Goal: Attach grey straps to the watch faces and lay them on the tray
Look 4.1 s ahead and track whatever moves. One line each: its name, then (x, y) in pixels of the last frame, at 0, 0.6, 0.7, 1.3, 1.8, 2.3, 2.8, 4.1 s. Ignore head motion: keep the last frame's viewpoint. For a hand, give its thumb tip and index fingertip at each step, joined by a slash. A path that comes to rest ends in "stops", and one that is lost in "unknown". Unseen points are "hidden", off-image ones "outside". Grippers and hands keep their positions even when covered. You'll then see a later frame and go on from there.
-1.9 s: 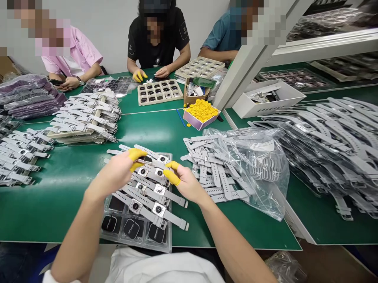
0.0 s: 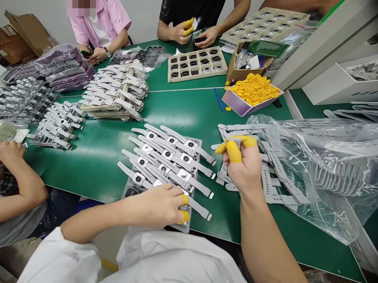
square smartwatch face: hidden (188, 153) (187, 152) (188, 154) (185, 153) (184, 154) (177, 146) (188, 154)
grey watch straps: (237, 142) (196, 166) (196, 166) (197, 167) (196, 166) (196, 166) (200, 173) (191, 175)
left hand: (181, 212)/(179, 218) (180, 159)/(198, 149) (180, 156)/(198, 147) (185, 161)/(194, 154) (181, 157)/(193, 149) (178, 157)/(195, 151) (183, 146)/(180, 145) (184, 157)/(200, 148)
right hand: (228, 141)/(225, 143) (189, 159)/(189, 166) (189, 158)/(189, 165) (190, 155)/(194, 166) (190, 153)/(191, 160) (189, 153)/(190, 160) (189, 153)/(186, 165) (189, 158)/(191, 165)

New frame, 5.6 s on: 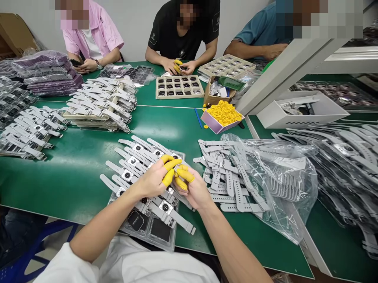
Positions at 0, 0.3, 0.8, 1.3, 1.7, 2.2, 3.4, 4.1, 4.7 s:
square smartwatch face: (175, 168) (174, 169) (163, 160) (161, 218) (161, 228) stops
square smartwatch face: (136, 221) (136, 221) (136, 221) (136, 221) hidden hidden (171, 157) (175, 165) (169, 163)
grey watch straps: (181, 193) (184, 197) (180, 169) (183, 229) (180, 244) (178, 246) stops
grey watch straps: hidden hidden hidden hidden (234, 169) (231, 160) (180, 171) (181, 178) (183, 183)
left hand: (172, 173)/(185, 162) (173, 173)/(184, 164) (143, 158)/(152, 155) (140, 206)/(148, 214) (145, 219)/(148, 226) (135, 220)/(136, 223) (171, 163)/(177, 155) (171, 170)/(184, 161) (172, 169)/(177, 160)
right hand: (176, 169)/(179, 177) (175, 169)/(178, 176) (179, 172)/(179, 181) (233, 171)/(228, 164) (232, 173)/(230, 167) (234, 168)/(234, 166) (179, 171)/(173, 175) (179, 168)/(178, 178) (178, 166)/(175, 174)

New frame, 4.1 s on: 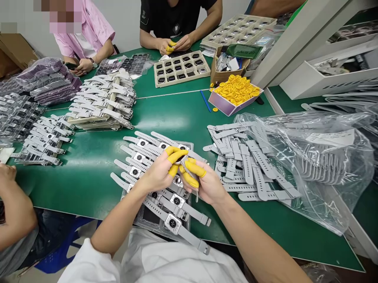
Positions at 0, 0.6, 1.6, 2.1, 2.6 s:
grey watch straps: (188, 171) (191, 177) (186, 179) (186, 182) (188, 184)
left hand: (177, 164)/(190, 153) (177, 163)/(182, 153) (171, 166)/(188, 156) stops
right hand: (184, 162)/(185, 172) (184, 160)/(182, 168) (178, 168)/(180, 174) (179, 167)/(182, 174) (180, 165)/(184, 172)

